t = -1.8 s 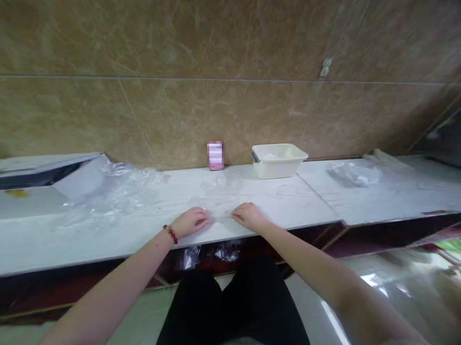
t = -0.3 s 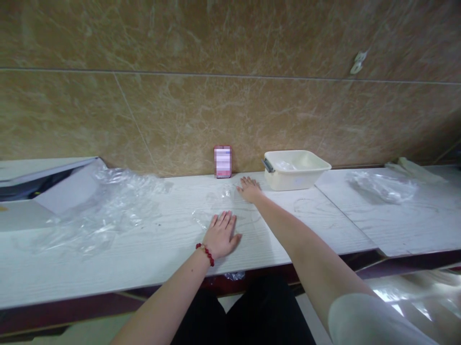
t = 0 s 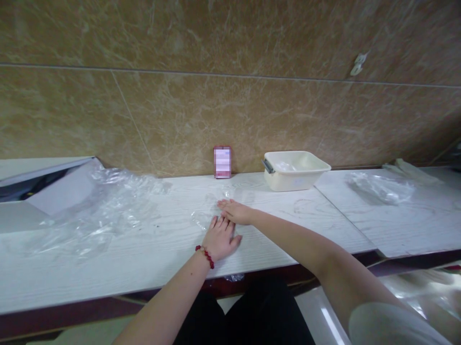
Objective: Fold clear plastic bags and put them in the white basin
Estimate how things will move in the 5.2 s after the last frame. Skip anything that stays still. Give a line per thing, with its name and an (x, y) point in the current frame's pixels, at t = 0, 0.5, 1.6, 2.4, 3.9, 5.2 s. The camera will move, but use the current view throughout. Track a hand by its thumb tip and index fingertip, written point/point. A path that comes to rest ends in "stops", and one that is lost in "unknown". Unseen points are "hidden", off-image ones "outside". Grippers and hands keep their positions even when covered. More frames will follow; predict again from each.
left hand: (240, 236)/(236, 219) (240, 236)/(236, 218) (229, 202)/(230, 193) (218, 226)/(217, 207) (199, 195)/(200, 196) (205, 203)/(204, 210)
right hand: (222, 213)/(217, 205) (218, 202)/(218, 190) (234, 205)/(238, 194) (235, 206)/(239, 194) (217, 209)/(213, 206) (220, 215)/(216, 216)

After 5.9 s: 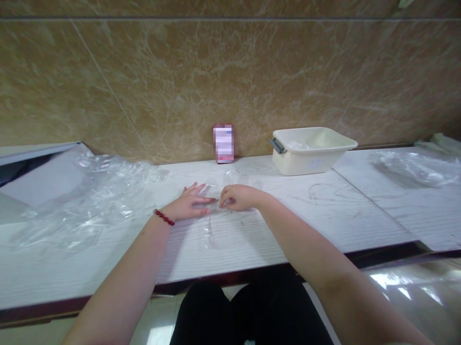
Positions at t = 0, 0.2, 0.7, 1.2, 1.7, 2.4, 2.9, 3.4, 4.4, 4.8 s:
right hand: (229, 206)/(220, 208) (228, 207)/(222, 210) (234, 205)/(228, 209) (230, 212)/(224, 204) (233, 210)/(228, 201) (234, 209)/(229, 201) (235, 186)/(233, 186) (260, 181)/(263, 178) (245, 187)/(241, 180) (240, 186)/(239, 180)

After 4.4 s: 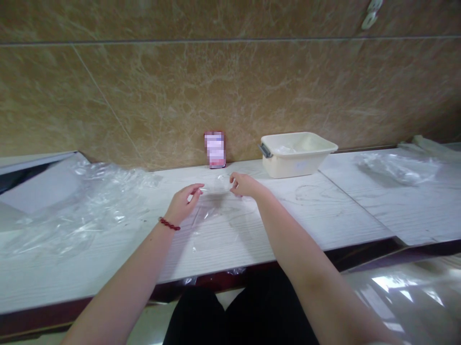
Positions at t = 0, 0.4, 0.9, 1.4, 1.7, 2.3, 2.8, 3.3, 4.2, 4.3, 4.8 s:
left hand: (200, 192)/(203, 187) (218, 182)/(221, 181) (220, 199)/(225, 194) (221, 197)/(216, 193) (235, 212)/(234, 201) (234, 214)/(230, 203) (235, 215)/(233, 203) stops
right hand: (234, 191)/(230, 184) (228, 190)/(228, 184) (226, 182)/(228, 185) (228, 183)/(227, 185) (233, 181)/(230, 183) (241, 203)/(237, 195) (243, 206)/(237, 195) (241, 192)/(239, 187) (237, 194)/(235, 185) (237, 196)/(236, 185) (240, 205)/(235, 184)

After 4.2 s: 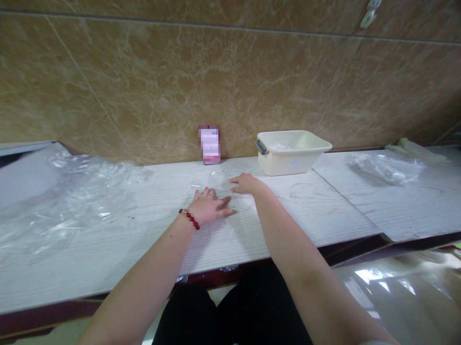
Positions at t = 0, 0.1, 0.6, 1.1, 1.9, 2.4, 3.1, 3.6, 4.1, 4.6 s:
clear plastic bag: (218, 204) (218, 204) (218, 204) (217, 204) (214, 202) (216, 204) (213, 209) (211, 216) (207, 222) (206, 221)
left hand: (232, 211)/(229, 200) (233, 211)/(230, 200) (232, 211)/(230, 199) (231, 211)/(229, 200) (182, 173)/(185, 172) (175, 254)/(182, 244) (191, 247)/(195, 245) (187, 251)/(194, 245) (174, 255)/(178, 254) (184, 262)/(185, 240)
right hand: (232, 190)/(230, 181) (232, 192)/(230, 181) (234, 201)/(230, 180) (233, 202)/(230, 183) (241, 171)/(239, 169) (244, 168)/(240, 166) (248, 228)/(241, 225) (240, 259)/(236, 235) (222, 271)/(222, 223) (234, 234)/(227, 229)

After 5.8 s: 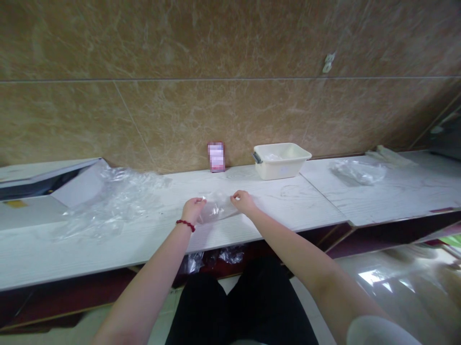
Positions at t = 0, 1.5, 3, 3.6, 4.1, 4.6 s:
left hand: (206, 200)/(205, 202) (207, 201)/(203, 197) (221, 211)/(219, 201) (224, 218)/(220, 203) (215, 212)/(208, 203) (224, 203)/(221, 196)
right hand: (232, 197)/(233, 199) (233, 197)/(235, 197) (232, 201)/(235, 195) (221, 206)/(218, 199) (228, 203)/(228, 194) (228, 203)/(228, 194)

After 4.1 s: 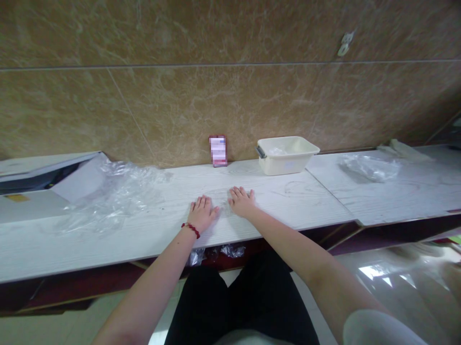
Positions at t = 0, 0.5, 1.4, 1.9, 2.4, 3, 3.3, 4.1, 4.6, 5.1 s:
clear plastic bag: (221, 204) (221, 204) (221, 204) (223, 204) (224, 204) (226, 205) (226, 205) (229, 199) (222, 186) (223, 182)
left hand: (217, 208)/(210, 199) (226, 199)/(223, 191) (195, 201)/(192, 194) (235, 220)/(229, 205) (227, 216)/(230, 204) (225, 215)/(232, 208) (226, 215)/(232, 209) (221, 191)/(227, 188) (212, 185)/(217, 179) (213, 182)/(214, 178)
right hand: (230, 199)/(230, 190) (230, 199)/(231, 190) (247, 209)/(243, 206) (244, 211)/(245, 213) (243, 211)/(243, 210) (245, 216)/(242, 206) (244, 219)/(240, 207) (245, 197)/(242, 197) (230, 180)/(231, 181) (231, 177)/(230, 177)

